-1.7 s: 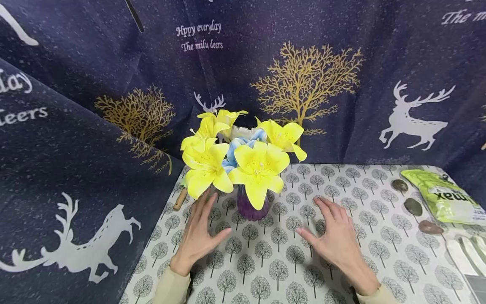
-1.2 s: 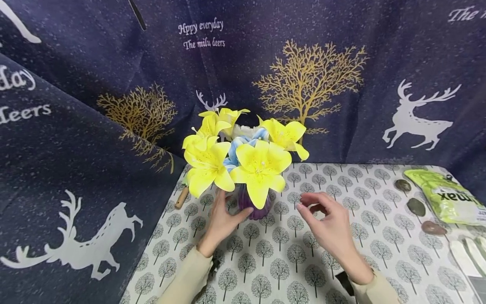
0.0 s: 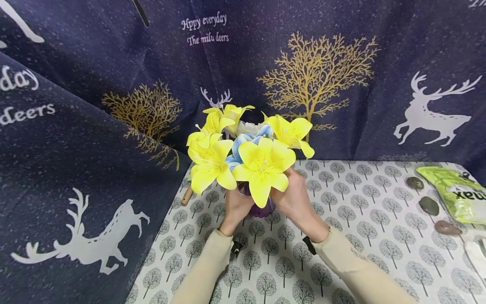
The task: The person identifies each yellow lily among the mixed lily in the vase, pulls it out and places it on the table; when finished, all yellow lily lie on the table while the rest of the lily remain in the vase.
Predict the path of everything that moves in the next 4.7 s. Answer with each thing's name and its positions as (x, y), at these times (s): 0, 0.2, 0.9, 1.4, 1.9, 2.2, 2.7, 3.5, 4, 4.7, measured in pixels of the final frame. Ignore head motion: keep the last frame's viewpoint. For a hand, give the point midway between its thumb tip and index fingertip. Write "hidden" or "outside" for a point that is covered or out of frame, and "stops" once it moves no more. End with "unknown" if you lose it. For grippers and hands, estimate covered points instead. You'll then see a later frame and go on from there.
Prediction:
yellow lily: (264, 169) (263, 169) (277, 159) (328, 153) (400, 140) (403, 137) (386, 147) (387, 163) stops
right hand: (269, 176) (269, 175) (273, 170) (302, 158) (352, 162) (375, 164) (384, 169) (391, 180) stops

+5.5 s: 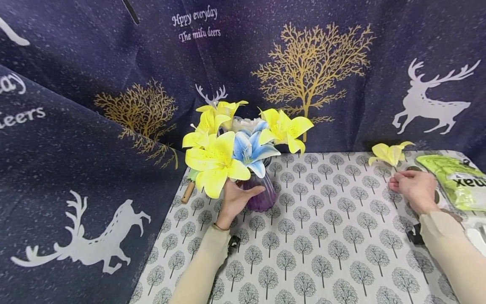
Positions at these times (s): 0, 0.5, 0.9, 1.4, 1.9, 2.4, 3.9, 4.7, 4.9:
yellow lily: (390, 155) (388, 157) (381, 155) stops
yellow lily: (289, 130) (289, 130) (289, 130) (289, 130) (289, 130) (296, 134) (360, 98) (440, 89) (469, 85)
right hand: (396, 174) (397, 172) (367, 166) (295, 163) (271, 152) (273, 153) (314, 125) (366, 114) (391, 110)

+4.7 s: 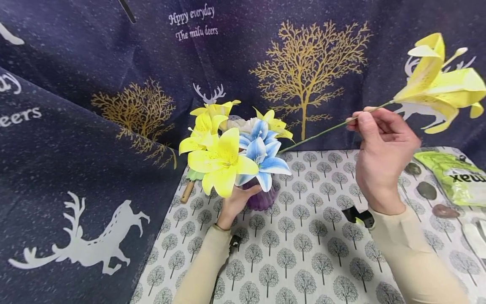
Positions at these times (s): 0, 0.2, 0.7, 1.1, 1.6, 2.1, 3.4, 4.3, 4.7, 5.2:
yellow lily: (437, 86) (466, 81) (456, 72) (403, 93) (363, 124) (355, 144) (353, 152) stops
right hand: (364, 112) (389, 107) (405, 114) (382, 129) (362, 152) (358, 166) (358, 168) (285, 156) (269, 146) (267, 148)

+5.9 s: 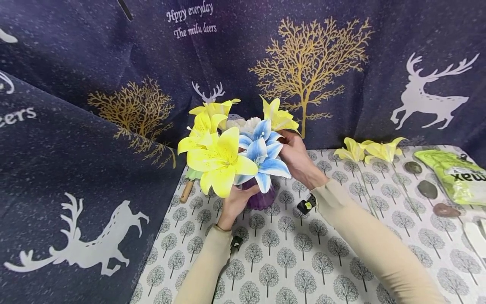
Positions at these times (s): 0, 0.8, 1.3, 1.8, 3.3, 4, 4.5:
yellow lily: (279, 117) (295, 112) (310, 112) (347, 102) (329, 148) (328, 159) (327, 158)
right hand: (266, 137) (275, 130) (285, 124) (318, 111) (330, 167) (331, 176) (331, 173)

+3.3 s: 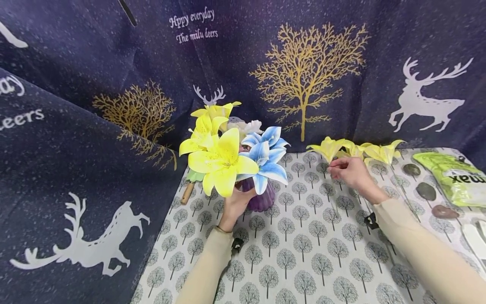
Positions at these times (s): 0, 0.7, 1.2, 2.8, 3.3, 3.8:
yellow lily: (328, 149) (327, 161) stops
right hand: (330, 168) (330, 178) (330, 175) (238, 179) (237, 175) (243, 170)

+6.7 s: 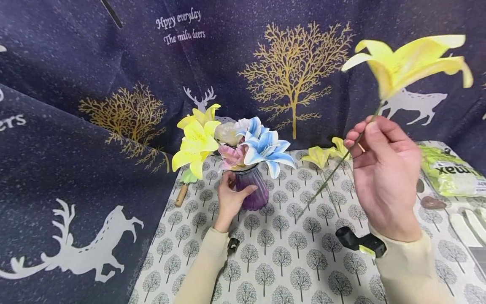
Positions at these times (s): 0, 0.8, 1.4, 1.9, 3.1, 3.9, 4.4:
yellow lily: (402, 68) (297, 131) (294, 149) (293, 148) (284, 146) stops
right hand: (368, 122) (301, 154) (297, 168) (300, 168) (223, 175) (217, 157) (217, 156)

